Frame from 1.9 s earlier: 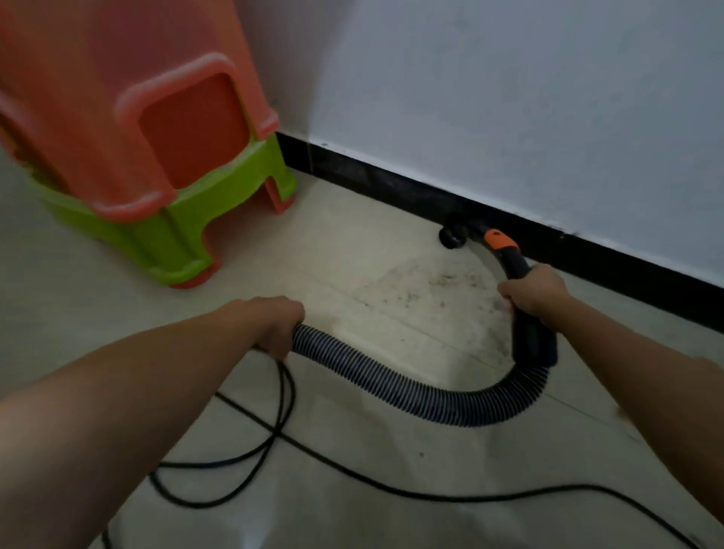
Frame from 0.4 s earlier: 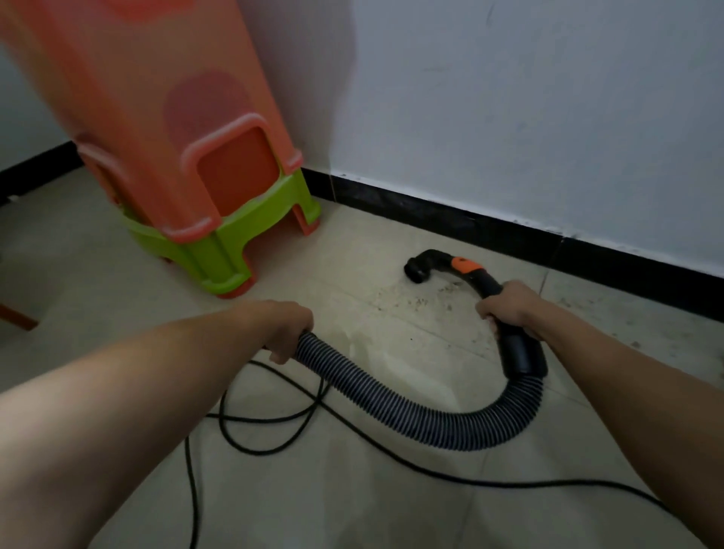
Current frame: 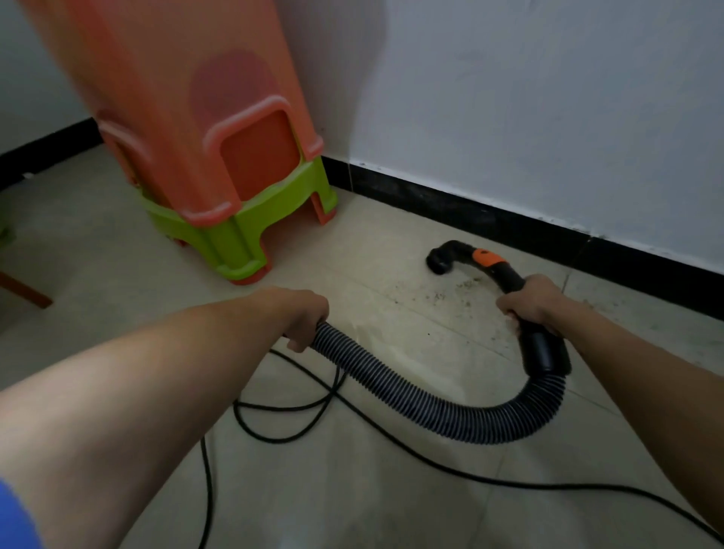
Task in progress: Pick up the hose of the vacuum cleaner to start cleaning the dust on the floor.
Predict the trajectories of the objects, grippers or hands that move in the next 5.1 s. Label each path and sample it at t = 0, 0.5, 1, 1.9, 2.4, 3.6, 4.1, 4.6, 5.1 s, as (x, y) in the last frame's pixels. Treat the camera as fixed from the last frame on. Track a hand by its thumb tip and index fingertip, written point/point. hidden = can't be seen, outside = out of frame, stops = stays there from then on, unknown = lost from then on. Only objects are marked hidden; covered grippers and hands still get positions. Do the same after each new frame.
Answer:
black ribbed vacuum hose with orange-trimmed handle and brush nozzle: (544, 388) (579, 411) (532, 404) (627, 430) (610, 436) (712, 510) (642, 487) (670, 486) outside
left hand: (292, 348)/(308, 335) (301, 360)/(316, 346) (284, 363)/(298, 344) (343, 345)/(354, 331) (333, 352)/(344, 336) (401, 356)/(411, 347) (353, 361)/(366, 348) (324, 367)/(338, 355) (344, 388)/(355, 373)
right hand: (503, 311)/(516, 302) (508, 334)/(510, 326) (469, 324)/(475, 310) (582, 335)/(596, 335) (552, 344)/(560, 335) (649, 387)/(661, 380) (575, 375)/(584, 361) (604, 374)/(609, 363) (632, 401)/(631, 379)

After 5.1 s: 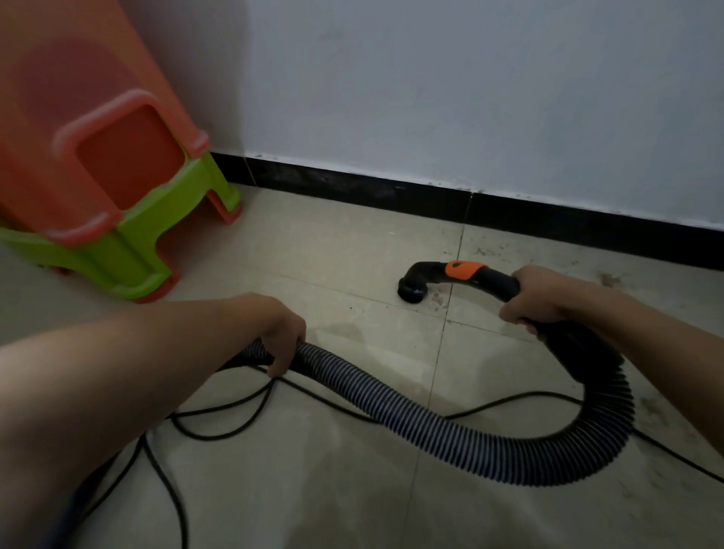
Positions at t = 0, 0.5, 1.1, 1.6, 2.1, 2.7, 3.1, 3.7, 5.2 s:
black ribbed vacuum hose with orange-trimmed handle and brush nozzle: (608, 394) (547, 410) (645, 420) (596, 420) (628, 392) outside outside (563, 381) (531, 376)
left hand: (267, 374)/(279, 358) (244, 372)/(254, 351) (258, 403)/(272, 388) (238, 394)/(250, 378) (250, 370)/(263, 356) (295, 355)/(307, 343) (303, 351)/(316, 342) (246, 349)/(259, 334) (253, 326)/(267, 317)
right hand: (510, 319)/(508, 302) (466, 329)/(469, 312) (512, 363)/(499, 351) (473, 364)/(462, 348) (536, 315)/(539, 301) (596, 342)/(595, 328) (574, 368)/(568, 354) (518, 300)/(534, 289) (506, 289)/(522, 287)

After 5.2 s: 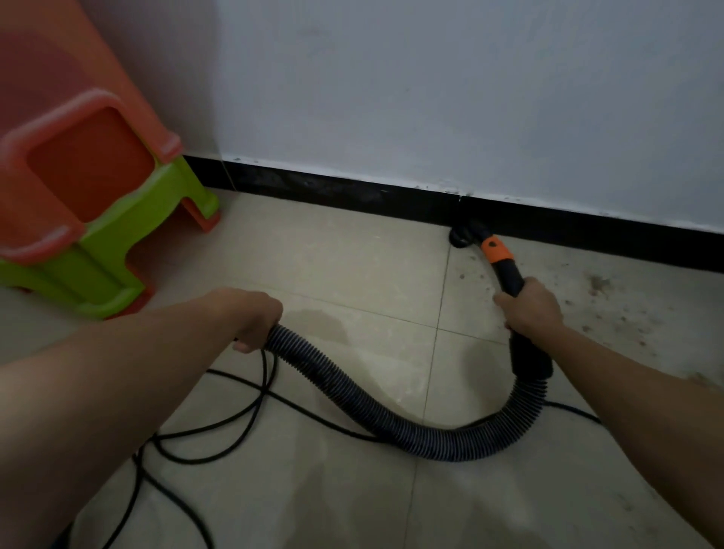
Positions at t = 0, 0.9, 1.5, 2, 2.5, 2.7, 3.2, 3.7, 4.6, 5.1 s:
black ribbed vacuum hose with orange-trimmed handle and brush nozzle: (528, 391) (664, 451) (609, 419) (635, 433) (688, 449) (686, 451) (700, 461) outside outside outside
left hand: (233, 347)/(249, 336) (339, 309)/(352, 305) (296, 319)/(312, 316) (307, 324)/(322, 319) (334, 325)/(349, 319) (333, 330)/(349, 322) (339, 329)/(352, 321) (370, 323)/(386, 315) (379, 326)/(399, 319) (420, 337)/(430, 326)
right hand: (498, 297)/(515, 294) (643, 332)/(661, 338) (576, 317)/(589, 317) (551, 330)/(557, 321) (598, 346)/(603, 337) (592, 349)/(595, 338) (603, 354)/(607, 344) (657, 374)/(666, 367) (706, 391)/(713, 385) outside/(723, 422)

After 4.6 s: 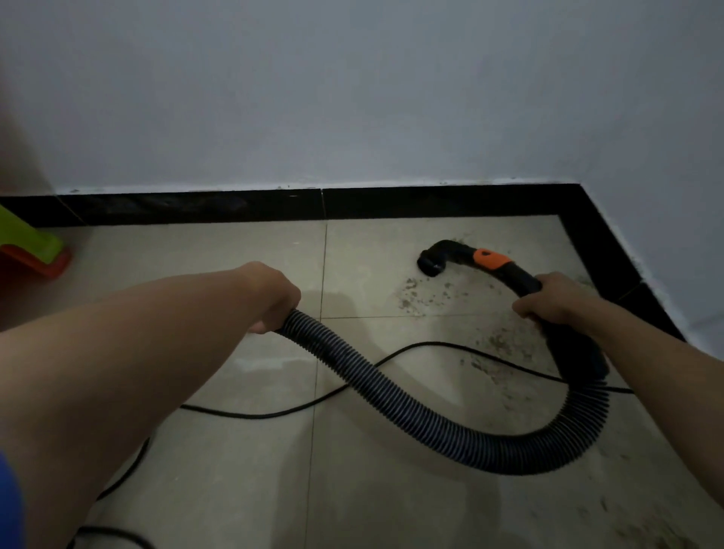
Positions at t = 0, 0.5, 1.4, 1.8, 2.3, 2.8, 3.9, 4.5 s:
black ribbed vacuum hose with orange-trimmed handle and brush nozzle: (587, 395) (624, 423) (565, 384) (528, 370) (481, 358) (467, 349) hidden hidden
left hand: (240, 331)/(260, 320) (285, 332)/(299, 318) (270, 325)/(284, 314) (256, 343)/(261, 332) (226, 334)/(226, 324) (246, 342)/(245, 337) outside/(264, 37) outside
right hand: (521, 313)/(526, 307) (536, 343)/(534, 335) (532, 302)/(546, 300) (498, 293)/(509, 288) (468, 282)/(482, 281) (419, 277)/(430, 271) outside outside

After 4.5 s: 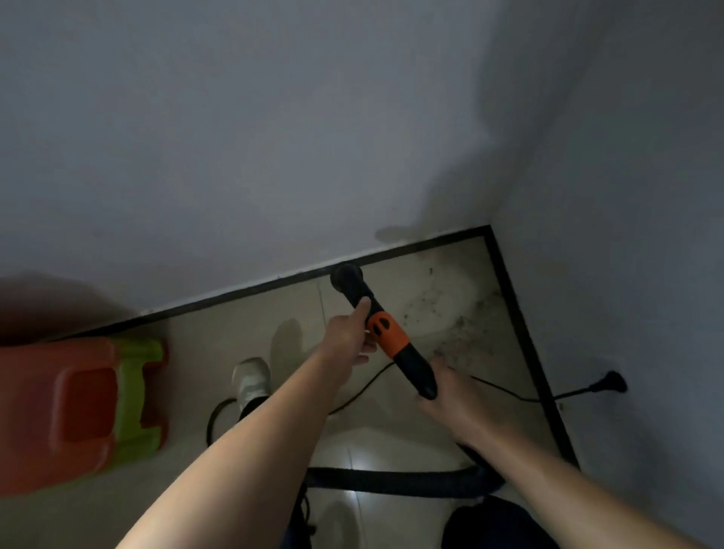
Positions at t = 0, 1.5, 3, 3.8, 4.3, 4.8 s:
black ribbed vacuum hose with orange-trimmed handle and brush nozzle: (481, 475) (423, 445) (399, 485) (368, 446) (355, 423) (357, 399)
left hand: (366, 299)/(373, 325) (395, 321)/(392, 319) (346, 316)/(345, 306) (348, 303)/(354, 287) (347, 301)/(353, 286) (338, 296)/(343, 282)
right hand: (416, 398)/(422, 387) (430, 472)/(443, 469) (390, 439)/(394, 439) (372, 404)/(377, 406) (356, 388)/(361, 389) (360, 364)/(365, 365)

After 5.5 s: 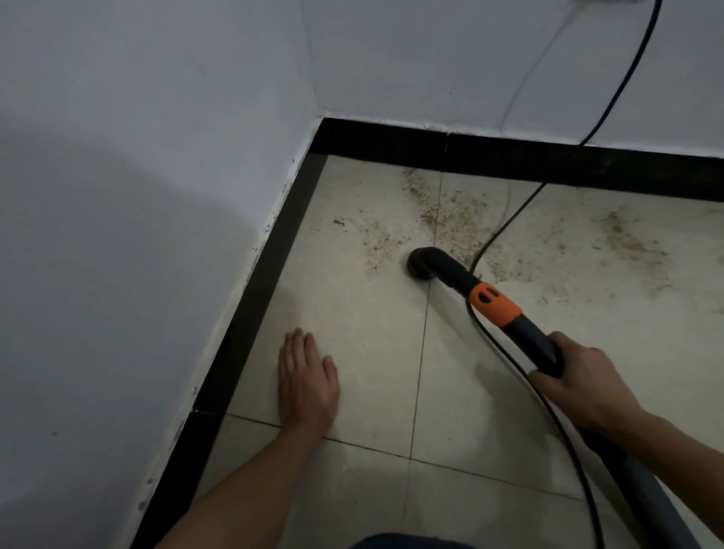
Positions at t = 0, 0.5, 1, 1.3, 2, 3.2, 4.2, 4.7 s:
black ribbed vacuum hose with orange-trimmed handle and brush nozzle: (631, 475) (574, 434) (553, 414) (543, 386) (482, 348) (481, 277) (478, 265) (554, 315)
left hand: (323, 359)/(307, 343) (323, 358)/(307, 344) (323, 360)/(308, 344) (323, 360)/(308, 343) (324, 360)/(311, 343) (339, 296)/(326, 284) stops
right hand: (533, 377)/(546, 363) (499, 348)/(508, 339) (477, 334)/(484, 323) (476, 301)/(486, 288) (418, 282)/(424, 272) (427, 219)/(434, 211) (413, 224)/(415, 213) (474, 257)/(479, 251)

